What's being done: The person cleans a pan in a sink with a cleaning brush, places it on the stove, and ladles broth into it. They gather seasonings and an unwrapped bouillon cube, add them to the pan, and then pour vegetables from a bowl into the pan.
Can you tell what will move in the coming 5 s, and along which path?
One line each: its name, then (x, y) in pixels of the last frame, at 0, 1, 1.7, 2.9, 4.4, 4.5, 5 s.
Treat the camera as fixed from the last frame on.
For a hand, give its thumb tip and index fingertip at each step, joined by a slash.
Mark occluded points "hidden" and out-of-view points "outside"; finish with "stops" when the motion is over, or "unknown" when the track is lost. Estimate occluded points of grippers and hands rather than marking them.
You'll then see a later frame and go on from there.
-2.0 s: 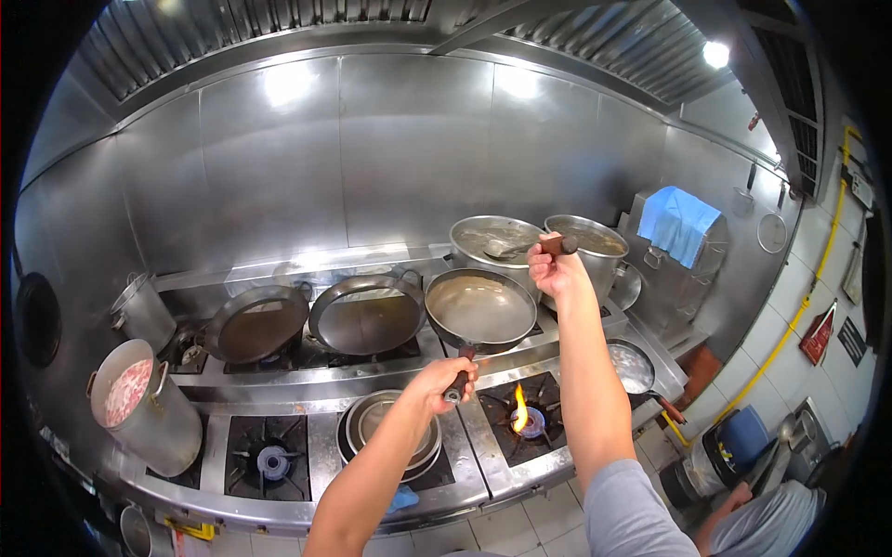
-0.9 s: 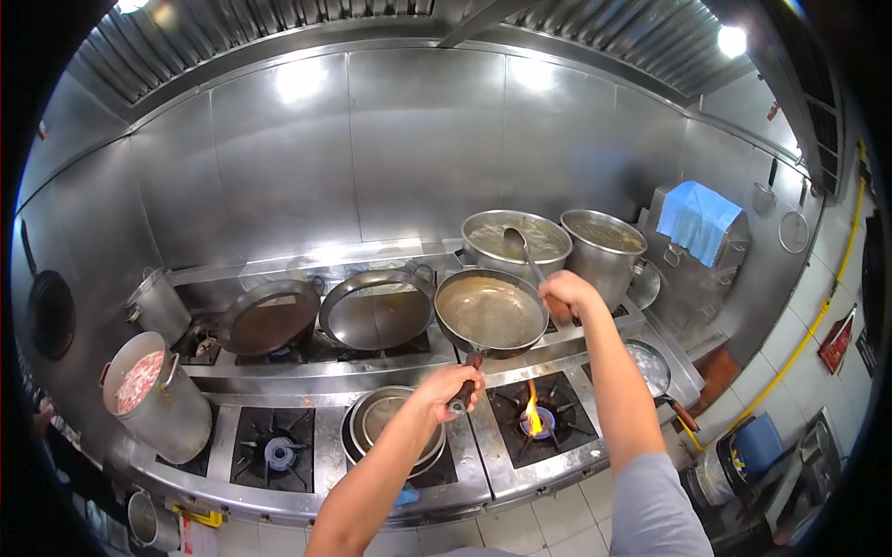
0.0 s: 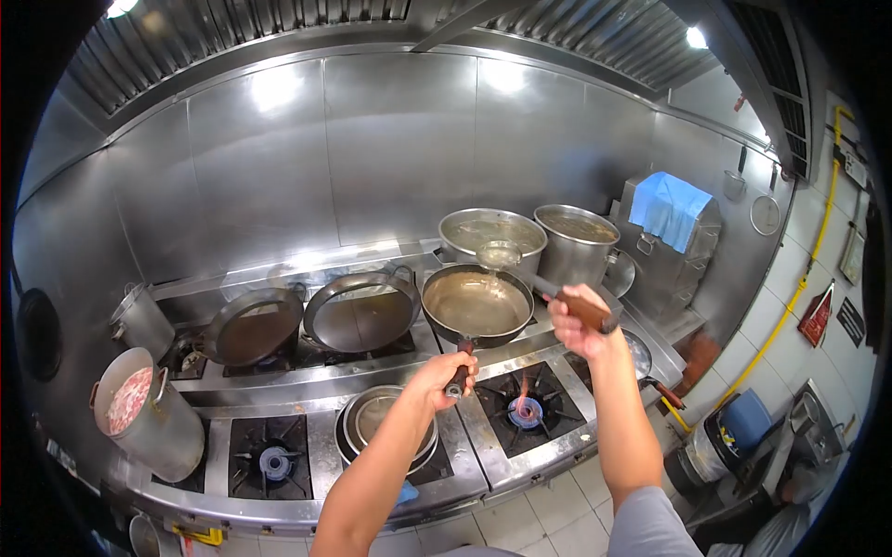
frying pan with dark handle: (477, 305) (482, 304) (477, 307) (483, 306) (242, 446) stops
long steel ladle with wooden handle: (538, 284) (517, 240) (535, 287) (529, 242) (280, 519) (279, 518) (293, 517)
left hand: (473, 357)/(470, 360) (484, 357)/(479, 364) (478, 359)/(472, 361) (489, 360)/(483, 367) (245, 527)/(245, 527) (243, 527)/(243, 527) (245, 518)/(249, 520)
right hand: (571, 284)/(561, 298) (518, 222)/(523, 233) (570, 295)/(557, 306) (535, 225)/(537, 235) outside/(310, 554) outside/(311, 556) outside

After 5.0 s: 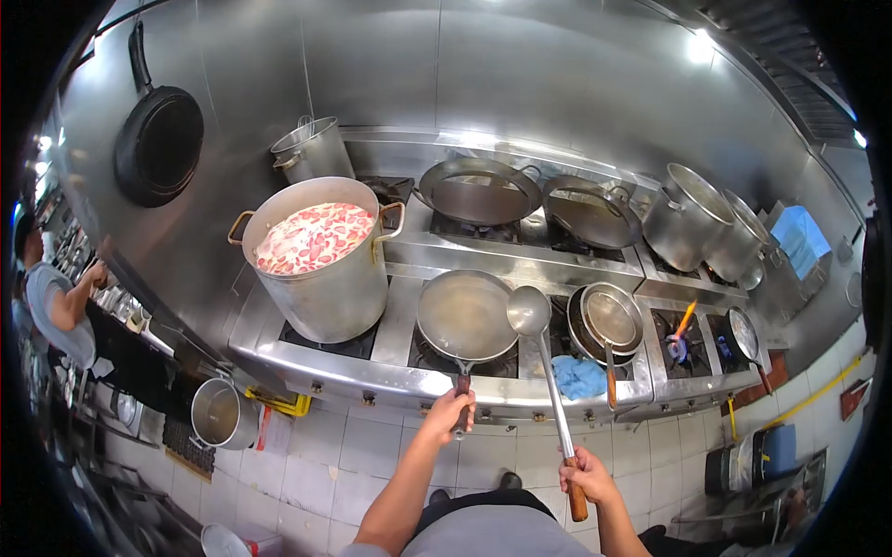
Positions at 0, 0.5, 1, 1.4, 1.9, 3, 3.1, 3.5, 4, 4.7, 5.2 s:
long steel ladle with wooden handle: (553, 390) (551, 394) (567, 375) (566, 369) (442, 462) outside outside outside outside hidden hidden
left hand: (472, 393)/(472, 396) (413, 406)/(416, 406) (414, 405)/(417, 400) (415, 420)/(424, 422) (466, 519)/(458, 517) outside outside outside outside unknown
right hand: (562, 469)/(560, 448) (586, 465)/(584, 458) (614, 444)/(606, 434) (614, 444)/(607, 436) (527, 494)/(496, 466) unknown

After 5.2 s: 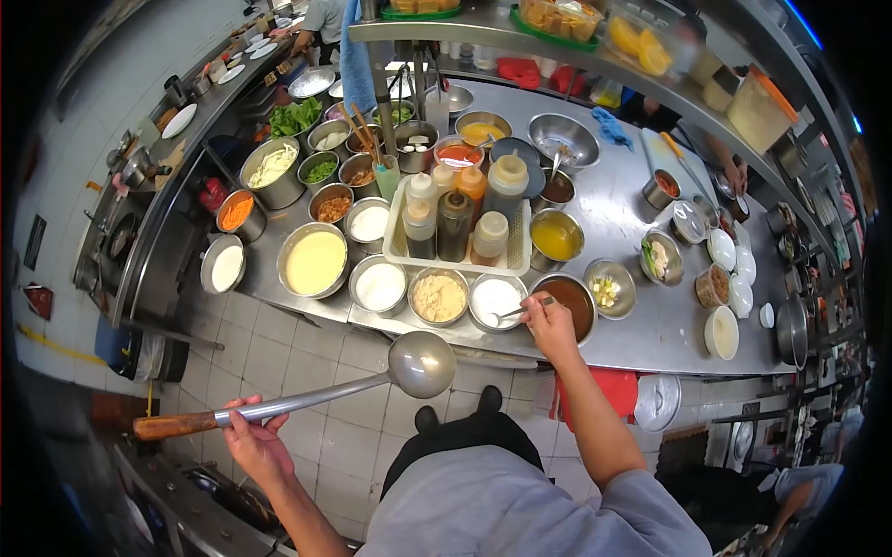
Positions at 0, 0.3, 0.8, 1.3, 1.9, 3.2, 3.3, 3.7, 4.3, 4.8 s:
long steel ladle with wooden handle: (307, 398) (310, 395) (310, 385) (310, 369) (276, 406) (270, 385) (267, 387) (258, 404) (242, 399) (243, 399)
small metal spoon: (514, 312) (525, 304) (531, 301) (503, 287) (456, 298) (428, 305) (405, 288) (378, 291) (388, 288) (450, 301)
left hand: (231, 410)/(236, 396) (231, 412)/(236, 397) (231, 402)/(235, 386) (238, 383)/(244, 369) (216, 425)/(218, 412) (217, 402)/(219, 388) (217, 402)/(219, 390) (216, 421)/(216, 411) (200, 417)/(201, 406) (194, 414)/(196, 402)
right hand: (531, 296)/(527, 304) (560, 282)/(548, 292) (569, 282)/(556, 290) (524, 296)/(514, 299) (463, 284)/(461, 288) (452, 290)/(445, 293) (426, 294)/(422, 290) (383, 283)/(385, 284) (417, 262)/(409, 271) (464, 276)/(468, 280)

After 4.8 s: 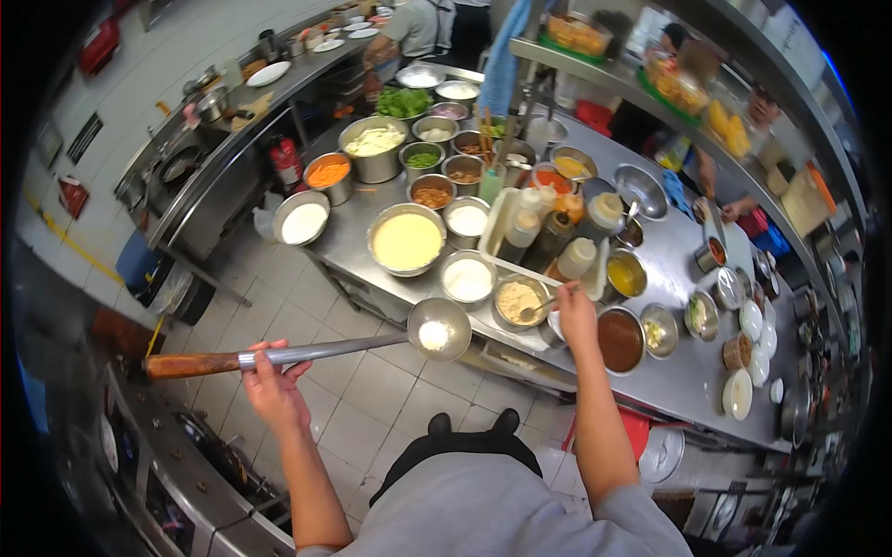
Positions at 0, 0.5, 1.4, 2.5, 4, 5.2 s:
long steel ladle with wooden handle: (323, 350) (471, 342) (723, 437) outside outside outside
squeeze bottle of dark sauce: (520, 234) (520, 234) (520, 234) hidden outside outside
left hand: (259, 352)/(263, 340) (389, 321)/(400, 310) (649, 366)/(652, 345) (655, 358)/(664, 323) outside outside
right hand: (558, 286)/(558, 291) (646, 369)/(632, 369) (701, 432)/(698, 422) outside outside outside

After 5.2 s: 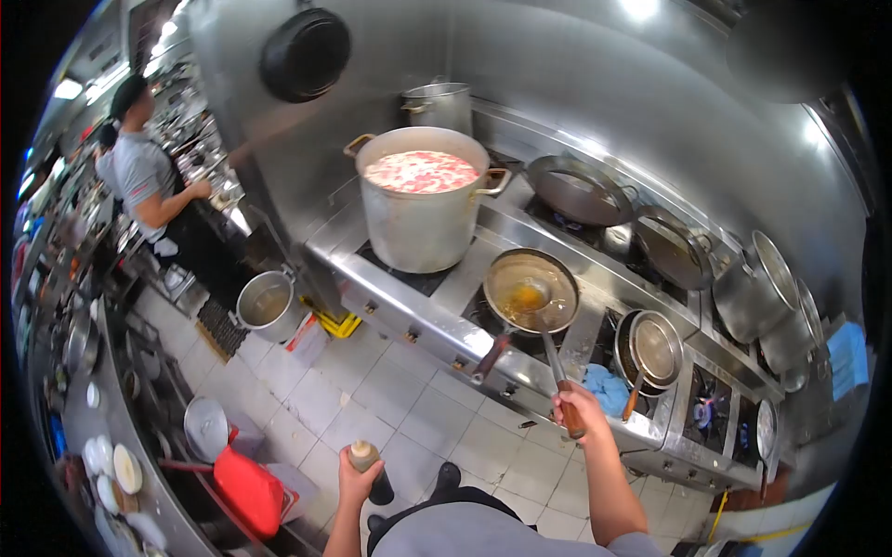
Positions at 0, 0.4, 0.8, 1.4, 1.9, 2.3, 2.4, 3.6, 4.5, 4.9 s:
long steel ladle with wooden handle: (549, 351) (486, 401) hidden hidden hidden hidden hidden hidden hidden hidden
squeeze bottle of dark sauce: (371, 471) (317, 556) outside hidden hidden hidden hidden hidden hidden hidden
left hand: (382, 461)/(356, 446) (323, 548)/(295, 542) outside unknown
right hand: (564, 393)/(558, 387) (545, 382)/(543, 388) (430, 468)/(434, 467) (305, 523)/(308, 520) (288, 503)/(294, 498) unknown

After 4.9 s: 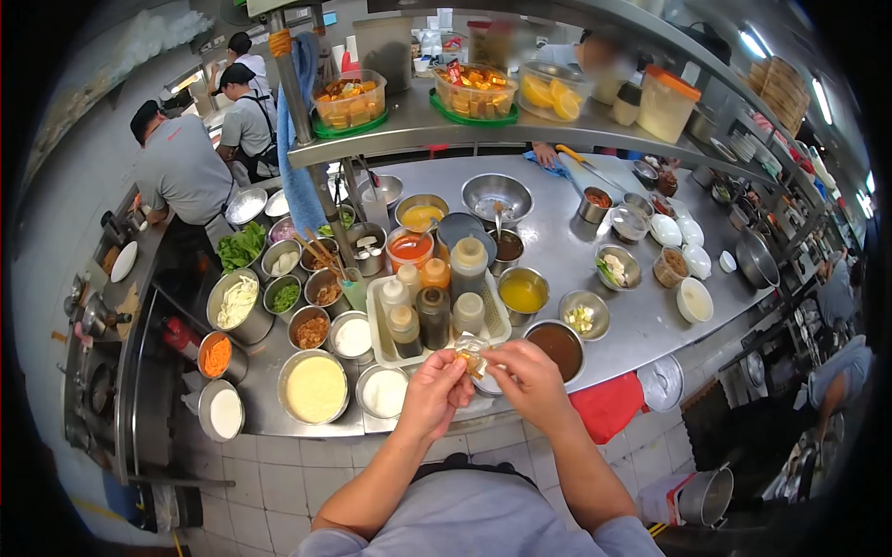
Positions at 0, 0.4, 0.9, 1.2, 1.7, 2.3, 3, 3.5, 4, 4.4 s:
foil-wrapped bouillon cube: (471, 355) (488, 385) (497, 398) (487, 284) (492, 70) hidden hidden hidden hidden hidden
left hand: (459, 360)/(464, 357) (488, 385)/(483, 383) (501, 394)/(495, 393) (489, 282)/(485, 270) (499, 67)/(487, 57) (506, 393)/(511, 376) (510, 454)/(513, 445) (551, 528)/(554, 521) (527, 535)/(528, 529) (525, 514)/(521, 509)
right hand: (491, 372)/(487, 357) (499, 399)/(496, 384) (511, 399)/(510, 388) (552, 403)/(550, 394) (595, 441)/(591, 436) (530, 431)/(530, 420) (566, 457)/(561, 447) outside unknown

